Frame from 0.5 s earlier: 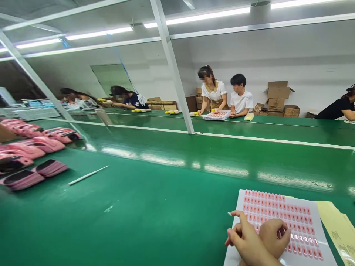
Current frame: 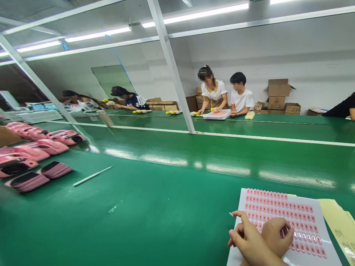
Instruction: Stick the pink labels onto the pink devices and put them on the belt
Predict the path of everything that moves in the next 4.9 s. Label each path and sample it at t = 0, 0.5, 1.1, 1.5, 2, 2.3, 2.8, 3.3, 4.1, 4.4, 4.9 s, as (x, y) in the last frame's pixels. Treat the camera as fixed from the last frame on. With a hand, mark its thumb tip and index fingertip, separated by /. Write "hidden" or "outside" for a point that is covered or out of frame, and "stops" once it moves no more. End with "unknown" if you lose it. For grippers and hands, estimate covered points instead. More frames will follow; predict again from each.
right hand: (226, 232)/(228, 217) (224, 232)/(225, 216) (227, 235)/(227, 217) (227, 236)/(226, 217) (227, 236)/(225, 217) (227, 237)/(224, 217) (227, 237)/(225, 217) (227, 238)/(225, 218) stops

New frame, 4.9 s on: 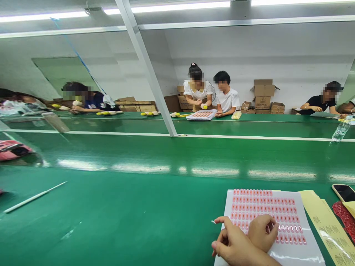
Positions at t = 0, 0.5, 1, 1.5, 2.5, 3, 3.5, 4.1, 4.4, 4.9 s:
left hand: (273, 227)/(276, 232) (273, 227)/(276, 232) (275, 229)/(278, 232) (279, 231)/(281, 230) stops
right hand: (211, 249)/(209, 225) (212, 251)/(209, 226) (209, 251)/(209, 228) (212, 251)/(212, 229) (212, 254)/(211, 230) stops

